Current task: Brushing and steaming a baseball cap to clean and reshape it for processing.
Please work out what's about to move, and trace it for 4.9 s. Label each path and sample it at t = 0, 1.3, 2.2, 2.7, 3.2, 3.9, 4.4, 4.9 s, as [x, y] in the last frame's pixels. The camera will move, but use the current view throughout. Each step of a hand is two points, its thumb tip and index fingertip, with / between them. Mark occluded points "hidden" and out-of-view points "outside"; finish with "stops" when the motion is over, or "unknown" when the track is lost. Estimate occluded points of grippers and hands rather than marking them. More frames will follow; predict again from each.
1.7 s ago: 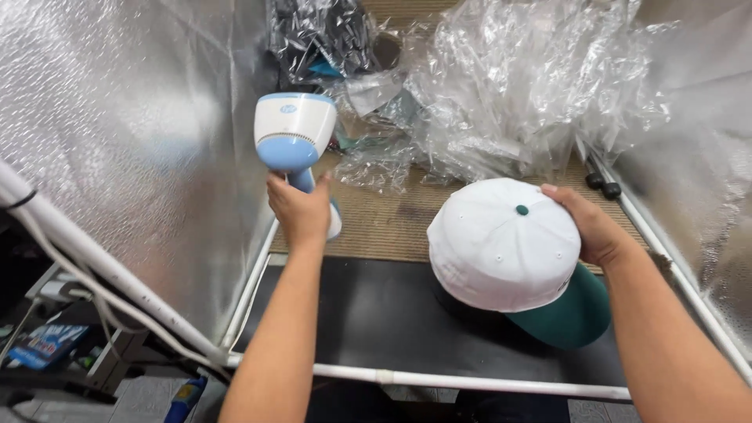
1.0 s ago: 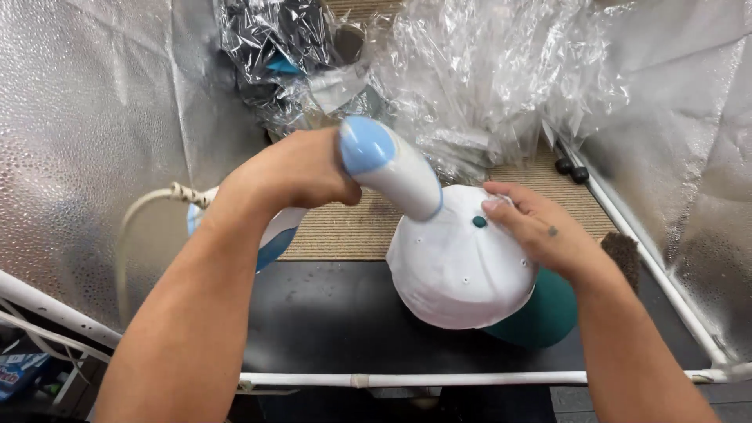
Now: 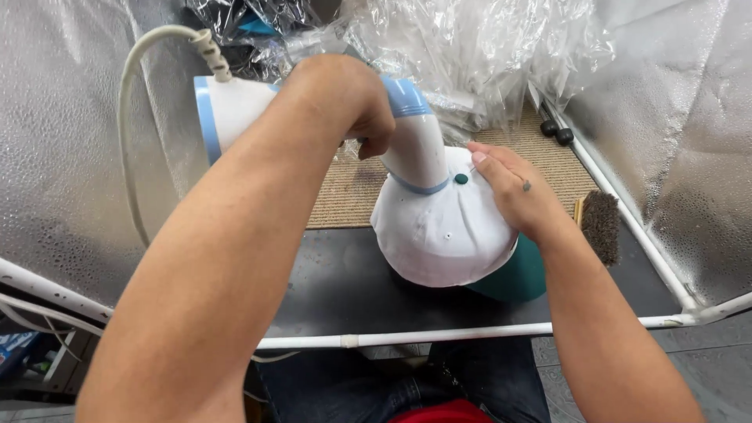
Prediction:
white and blue handheld steamer: [322, 120] [295, 144] [312, 189] [309, 246] [315, 247] [311, 231] [313, 243] [302, 180]
left hand: [364, 153]/[346, 144] [341, 166]/[336, 145] [356, 183]/[353, 178] [313, 249]/[313, 229] [318, 244]/[318, 247] [314, 223]/[313, 224] [326, 239]/[322, 235] [355, 186]/[346, 167]
right hand: [478, 160]/[465, 150] [480, 159]/[466, 153] [465, 153]/[450, 150] [460, 150]/[445, 149] [460, 151]/[448, 150] stops

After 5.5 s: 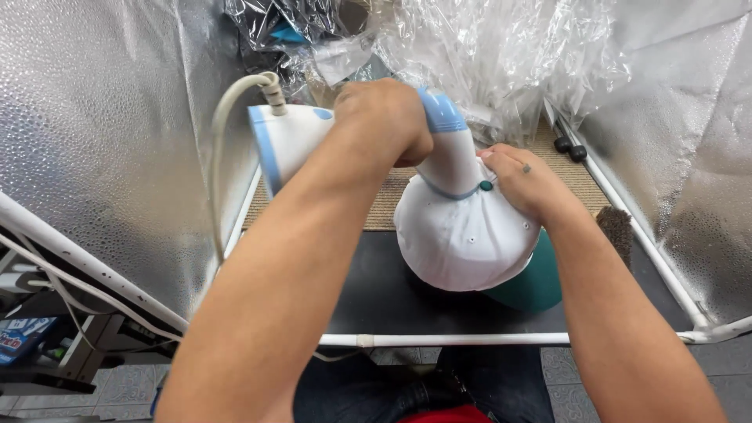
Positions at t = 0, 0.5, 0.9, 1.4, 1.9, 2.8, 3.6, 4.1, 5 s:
white and blue handheld steamer: [367, 135] [381, 118] [371, 115] [332, 144] [322, 198] [359, 124] [315, 219] [328, 234] [347, 222]
left hand: [393, 146]/[393, 133] [413, 144]/[408, 130] [397, 140]/[398, 149] [370, 173]/[367, 154] [338, 219]/[332, 215] [393, 143]/[392, 126] [351, 218]/[345, 195] [337, 244]/[332, 228] [397, 217]/[404, 205]
right hand: [486, 149]/[472, 160] [488, 154]/[469, 160] [493, 156]/[473, 157] [490, 156]/[470, 153] [490, 155]/[470, 155] [484, 156]/[467, 159] [484, 166]/[468, 166] [503, 156]/[491, 153] [488, 161]/[471, 152]

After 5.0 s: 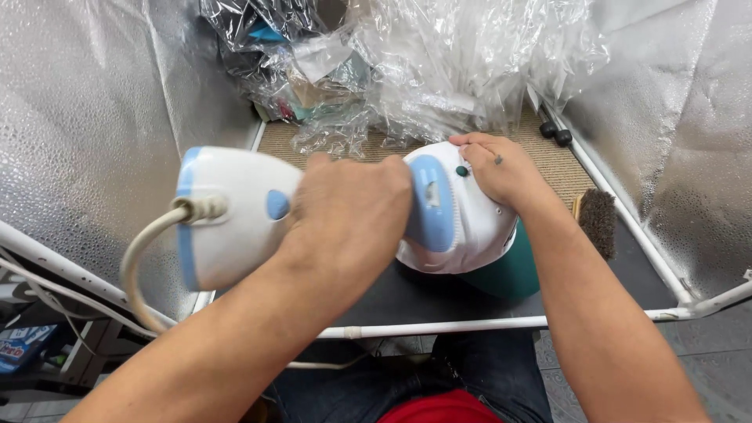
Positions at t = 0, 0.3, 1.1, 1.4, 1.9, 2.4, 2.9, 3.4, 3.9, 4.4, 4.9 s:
white and blue handheld steamer: [323, 214] [351, 185] [297, 266] [339, 278] [356, 293] [315, 239] [319, 231] [322, 249] [357, 283] [339, 264] [319, 214]
left hand: [372, 207]/[379, 195] [388, 192]/[397, 189] [322, 268]/[329, 254] [357, 275]/[370, 272] [378, 286]/[388, 283] [327, 246]/[333, 241] [321, 242]/[331, 226] [339, 257]/[343, 243] [382, 283]/[381, 274] [356, 285]/[363, 253] [388, 237]/[364, 178]

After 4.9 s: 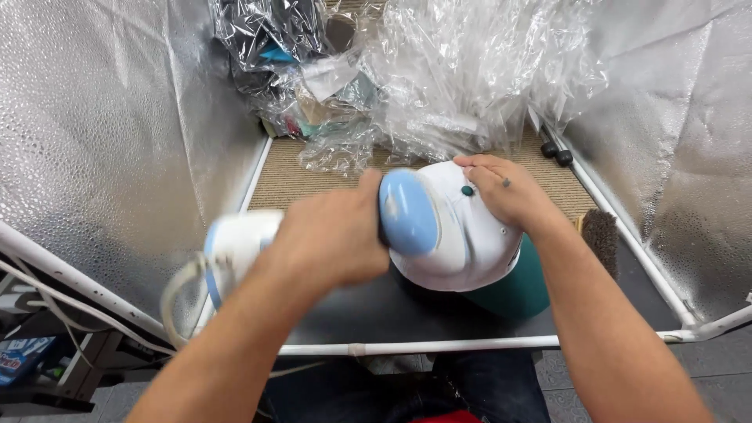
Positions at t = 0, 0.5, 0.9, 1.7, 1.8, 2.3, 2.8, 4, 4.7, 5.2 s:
white and blue handheld steamer: [327, 235] [355, 172] [344, 175] [344, 130] [367, 124] [297, 232] [283, 234] [319, 233] [381, 199] [367, 208]
white baseball cap with green brim: [465, 236] [463, 240] [460, 238] [459, 220] [457, 225] [459, 226] [449, 234] [449, 234] [443, 243] [445, 246]
left hand: [394, 258]/[371, 200] [404, 174]/[398, 167] [393, 177]/[384, 166] [374, 161]/[371, 145] [388, 152]/[386, 138] [325, 249]/[321, 235] [325, 230]/[299, 193] [365, 230]/[336, 196] [454, 225]/[433, 180] [412, 211]/[411, 216]
right hand: [471, 167]/[456, 162] [468, 167]/[452, 163] [471, 169]/[455, 164] [479, 170]/[455, 167] [477, 172]/[457, 171] [478, 169]/[459, 167] [518, 179]/[508, 179] [532, 195]/[525, 173] [443, 168]/[430, 161] [448, 166]/[436, 164]

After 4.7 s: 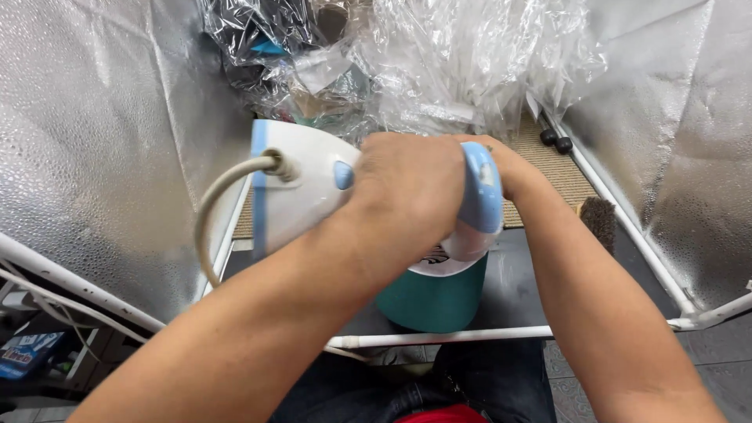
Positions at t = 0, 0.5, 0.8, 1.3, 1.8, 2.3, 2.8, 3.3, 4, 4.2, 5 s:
white and blue handheld steamer: [376, 192] [359, 200] [395, 192] [291, 212] [377, 194] [330, 152] [311, 240] [317, 239] [308, 238] [309, 234] [306, 228]
left hand: [451, 216]/[428, 170] [406, 203]/[404, 208] [444, 249]/[445, 234] [335, 203]/[333, 175] [433, 200]/[431, 178] [364, 168]/[365, 144] [321, 242]/[327, 217] [335, 240]/[333, 240] [323, 237]/[325, 238] [321, 232]/[322, 234] [311, 224]/[313, 224]
right hand: [440, 158]/[428, 151] [446, 156]/[433, 154] [444, 140]/[433, 150] stops

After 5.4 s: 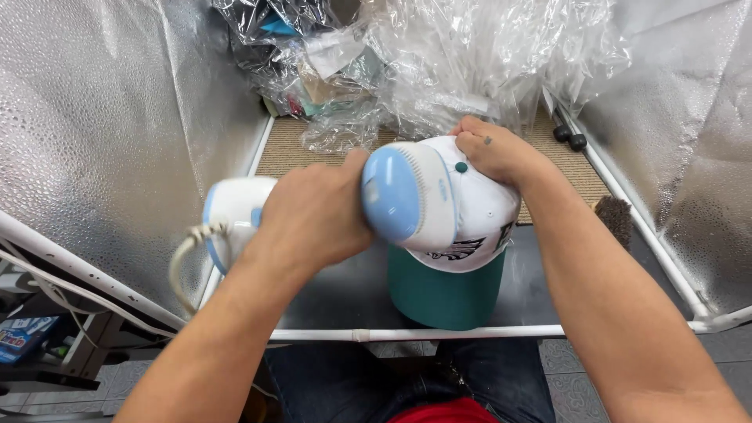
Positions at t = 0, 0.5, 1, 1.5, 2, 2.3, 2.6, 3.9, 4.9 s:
white and blue handheld steamer: [335, 209] [321, 165] [405, 169] [384, 159] [285, 207] [373, 241] [375, 229] [367, 186] [350, 172]
white baseball cap with green brim: [451, 229] [448, 229] [452, 229] [448, 228] [447, 229] [451, 231] [459, 237] [453, 198] [447, 195]
left hand: [366, 220]/[354, 183] [376, 174]/[364, 146] [463, 231]/[454, 222] [429, 187]/[440, 171] [334, 207]/[318, 162] [394, 245]/[379, 207] [417, 227]/[400, 186] [400, 183]/[385, 149] [411, 174]/[412, 171]
right hand: [460, 138]/[449, 142] [455, 137]/[444, 137] [458, 133]/[444, 131] [471, 137]/[457, 132] [478, 139]/[461, 152] [489, 143]/[457, 160] [529, 154]/[477, 165] [534, 195]/[525, 188] [457, 120]/[452, 125]

